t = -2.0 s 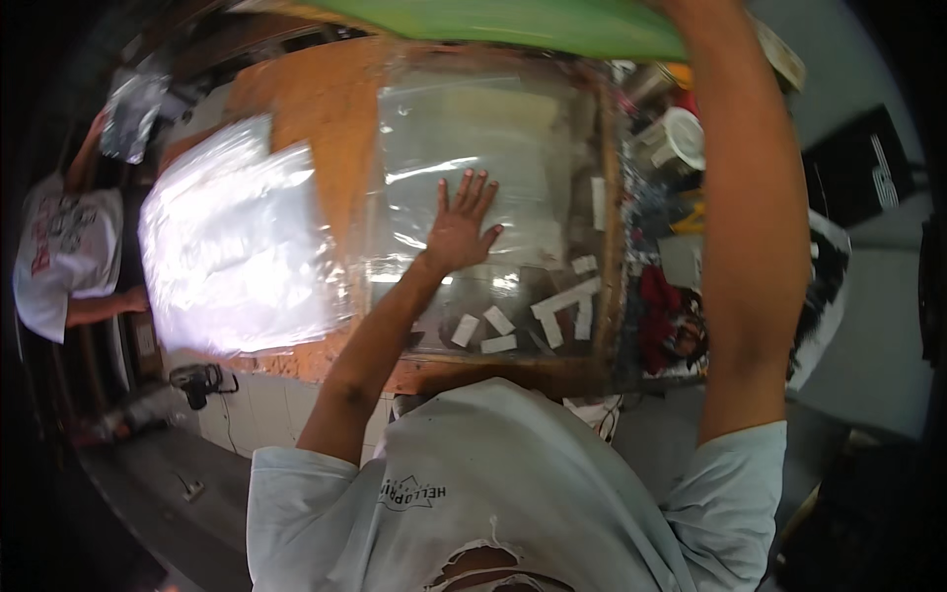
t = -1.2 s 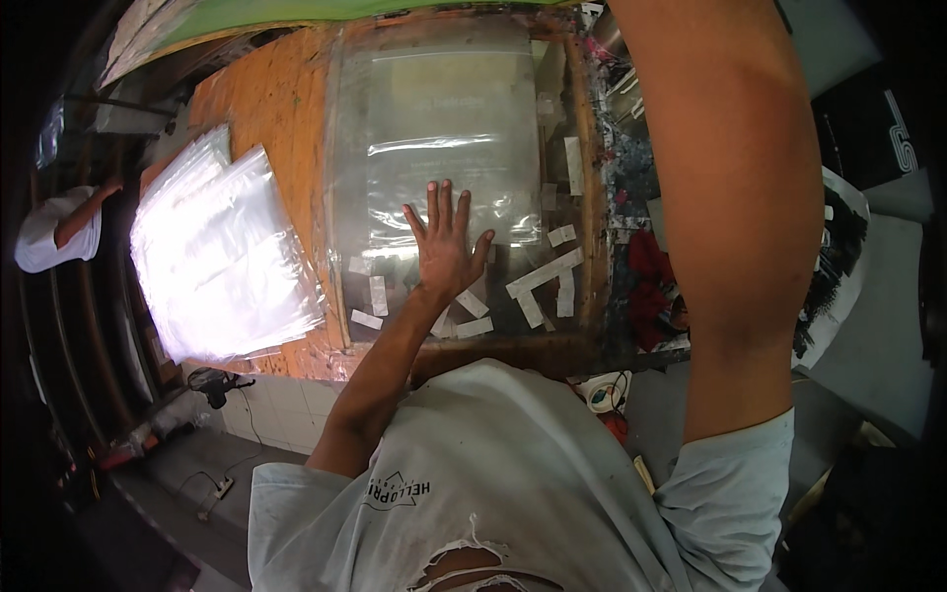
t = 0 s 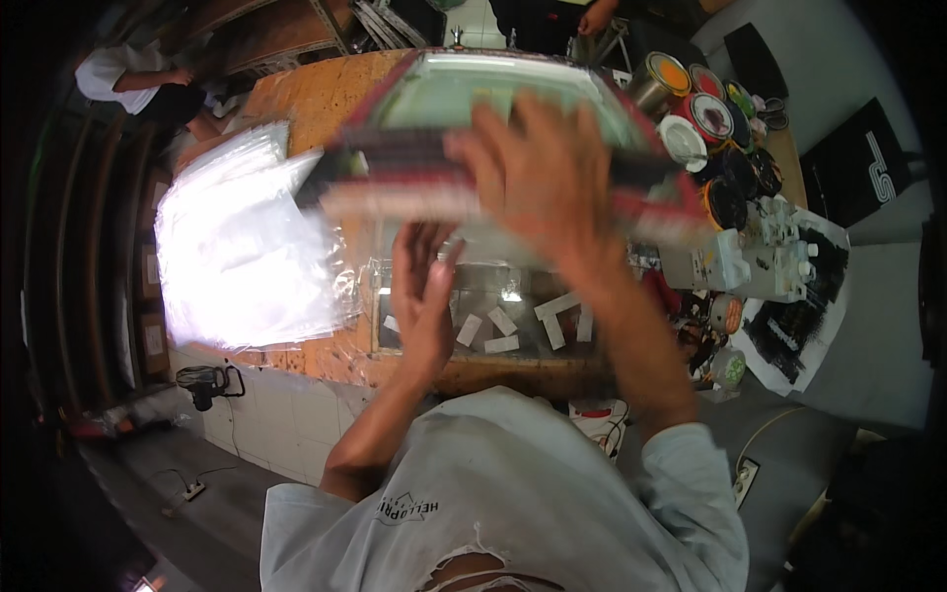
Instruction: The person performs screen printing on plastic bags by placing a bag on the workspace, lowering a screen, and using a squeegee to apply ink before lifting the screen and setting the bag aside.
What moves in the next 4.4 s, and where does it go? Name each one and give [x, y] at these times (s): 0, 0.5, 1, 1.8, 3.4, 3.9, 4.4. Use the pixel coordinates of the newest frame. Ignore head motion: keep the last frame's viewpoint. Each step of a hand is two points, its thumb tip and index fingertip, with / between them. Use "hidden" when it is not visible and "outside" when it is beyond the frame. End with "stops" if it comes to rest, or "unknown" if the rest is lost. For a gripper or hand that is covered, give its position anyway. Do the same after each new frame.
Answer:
red-framed printing screen with green mesh: [496, 126] [499, 172] [498, 173] [492, 188] hidden hidden [520, 5]
dark squeegee: [496, 155] [501, 248] [501, 215] [509, 99] hidden hidden hidden
clear plastic bag: [481, 237] hidden hidden hidden [496, 197] [350, 152] [239, 121]
left hand: [449, 264]/[442, 220] [443, 285]/[454, 284] [445, 296]/[456, 292] [445, 299]/[452, 301] [447, 85]/[441, 85] [247, 177]/[243, 183] [332, 265]/[307, 246]
right hand: [461, 148]/[479, 112] [495, 258]/[482, 211] [497, 219]/[480, 190] [509, 105]/[505, 74] unknown

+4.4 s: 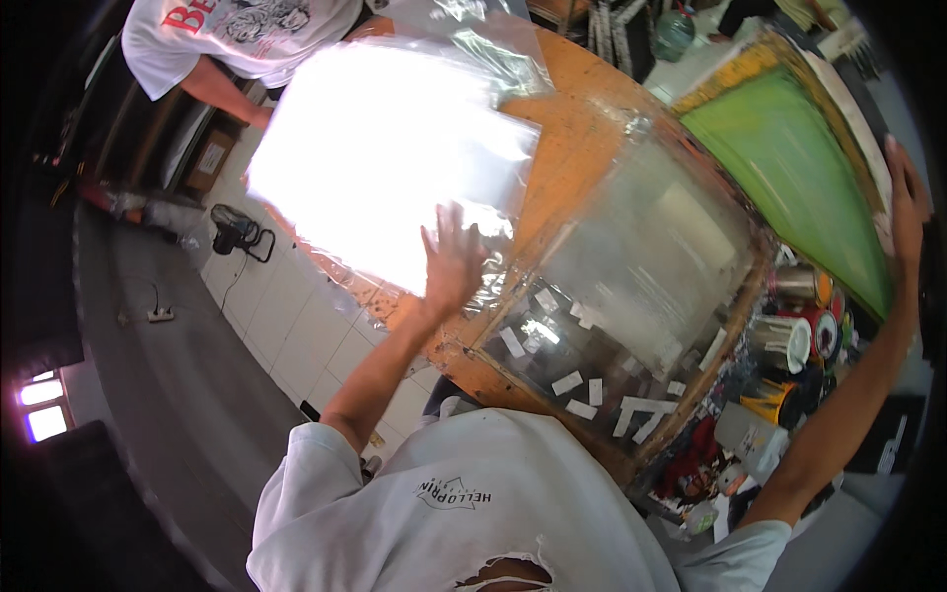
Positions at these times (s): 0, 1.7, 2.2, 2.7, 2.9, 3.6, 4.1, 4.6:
red-framed printing screen with green mesh: [784, 170] hidden [736, 281] [659, 265] stops
dark squeegee: hidden hidden [716, 331] [719, 197] [712, 200] [631, 343] [647, 308] [704, 204]
clear plastic bag: [407, 192] [655, 271] hidden hidden hidden hidden hidden hidden
left hand: [473, 243]/[460, 209] [624, 350]/[633, 311] [610, 374]/[620, 340] [561, 348]/[559, 350] [566, 353]/[564, 354] [568, 338]/[570, 335] [561, 340]/[567, 334] [565, 347]/[565, 345]

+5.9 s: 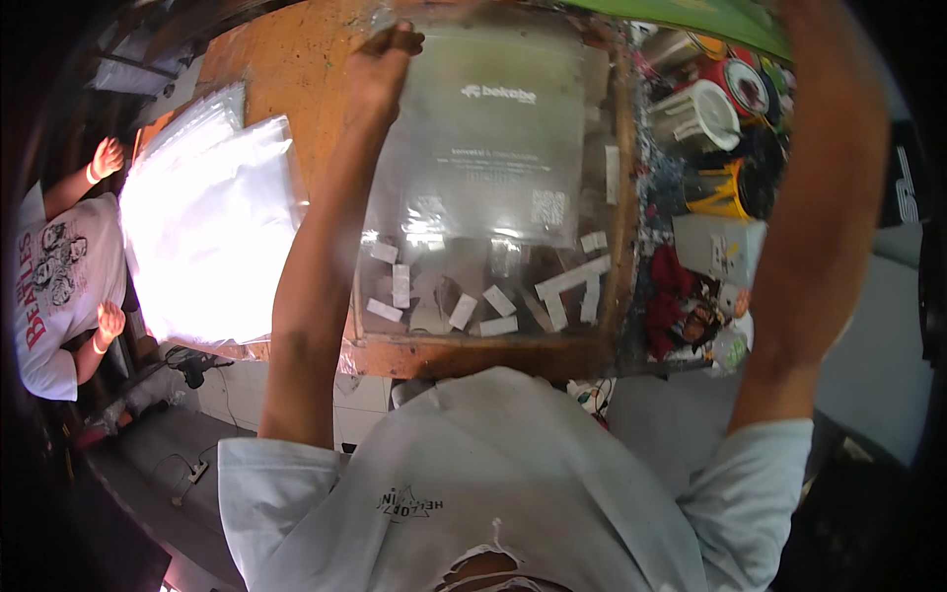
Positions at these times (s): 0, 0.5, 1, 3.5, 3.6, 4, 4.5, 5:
red-framed printing screen with green mesh: hidden hidden outside hidden outside [514, 55] [498, 129] [499, 129]
dark squeegee: hidden hidden hidden hidden hidden [529, 24] [502, 217] [498, 181]
clear plastic bag: [493, 141] [497, 137] [289, 132] hidden hidden hidden hidden hidden
clear plastic bag: hidden hidden hidden [496, 136] [494, 134] [485, 202] hidden hidden
left hand: [408, 26]/[407, 25] [443, 35]/[436, 27] [188, 183]/[191, 184] [516, 235]/[508, 199] [517, 235]/[509, 200] [471, 242]/[453, 187] [430, 263]/[441, 258] [434, 272]/[446, 261]

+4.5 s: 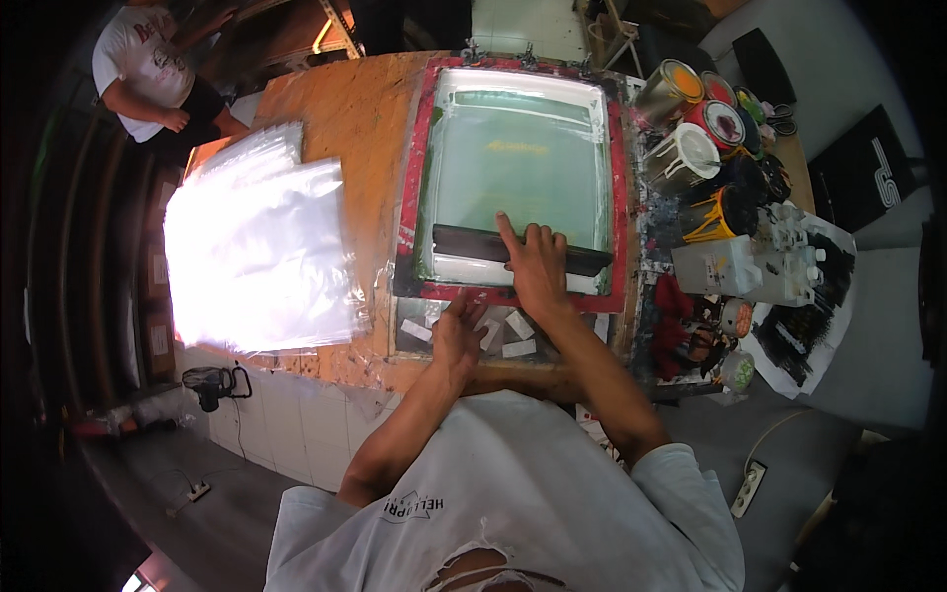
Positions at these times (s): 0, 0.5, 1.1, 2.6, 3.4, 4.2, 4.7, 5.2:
red-framed printing screen with green mesh: [516, 178] [517, 178] [511, 182] hidden [541, 19] hidden hidden [501, 41]
dark squeegee: [521, 250] [518, 221] [524, 110] hidden hidden hidden hidden hidden
clear plastic bag: hidden hidden hidden [506, 187] [296, 134] stops
left hand: [458, 290]/[468, 290] [462, 298]/[472, 293] [460, 306]/[467, 304] [454, 111]/[444, 106] [185, 250]/[176, 266] [562, 221]/[553, 182] [533, 261]/[523, 226] [533, 268]/[526, 234]
right hand: [515, 258]/[503, 215] [514, 225]/[496, 192] [516, 116]/[506, 81] unknown

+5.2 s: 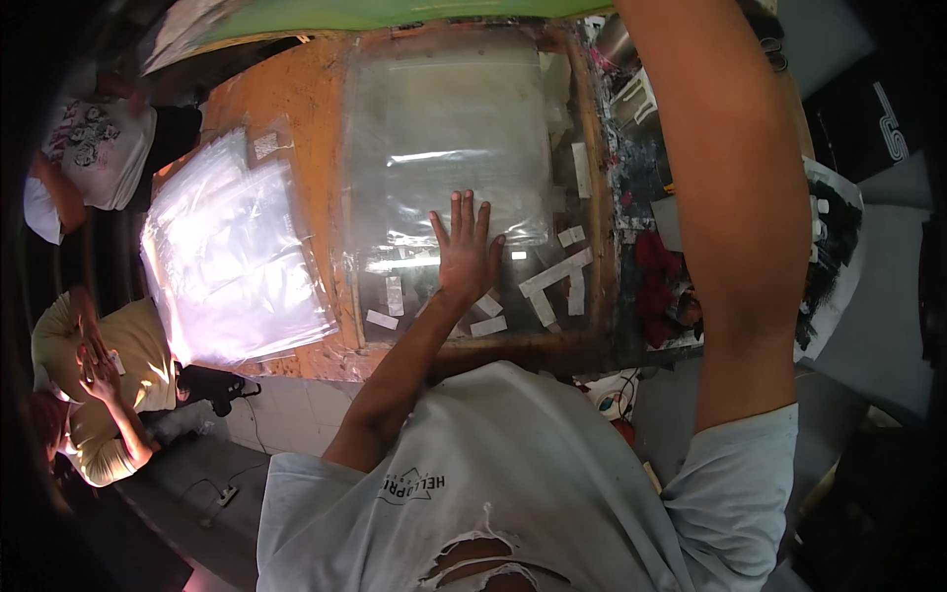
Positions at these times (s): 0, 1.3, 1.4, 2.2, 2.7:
red-framed printing screen with green mesh: [370, 12] [458, 146] [460, 148] stops
dark squeegee: hidden [475, 122] [479, 202] [476, 202] [471, 72]
left hand: [499, 238]/[487, 203] [424, 291]/[433, 286] [425, 285]/[436, 281] [426, 282]/[440, 272] [426, 289]/[437, 281]
right hand: outside [475, 127]/[460, 112] [477, 209]/[460, 186] [471, 207]/[443, 170] [462, 80]/[444, 45]

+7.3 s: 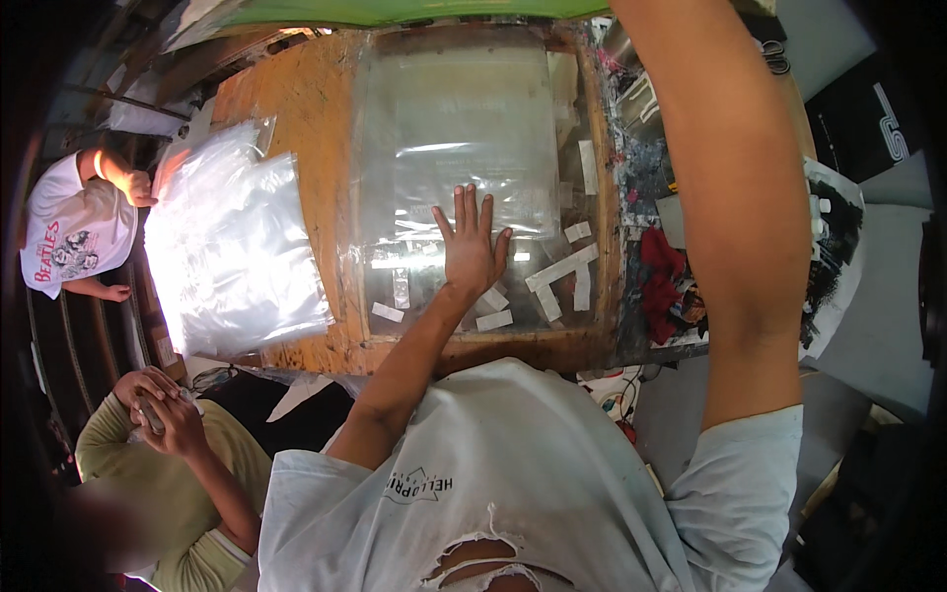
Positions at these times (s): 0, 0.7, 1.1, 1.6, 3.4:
red-framed printing screen with green mesh: [400, 10] [475, 137] [477, 142] [476, 142] [390, 47]
dark squeegee: hidden [481, 218] [481, 233] [476, 115] [377, 13]
clear plastic bag: [473, 148] hidden hidden hidden [455, 159]
left hand: [507, 231]/[489, 196] [430, 266]/[444, 262] [430, 272]/[443, 264] [433, 280]/[443, 274] [367, 105]/[395, 87]
right hand: outside [476, 224]/[456, 186] [484, 234]/[454, 201] [474, 119]/[451, 91] outside

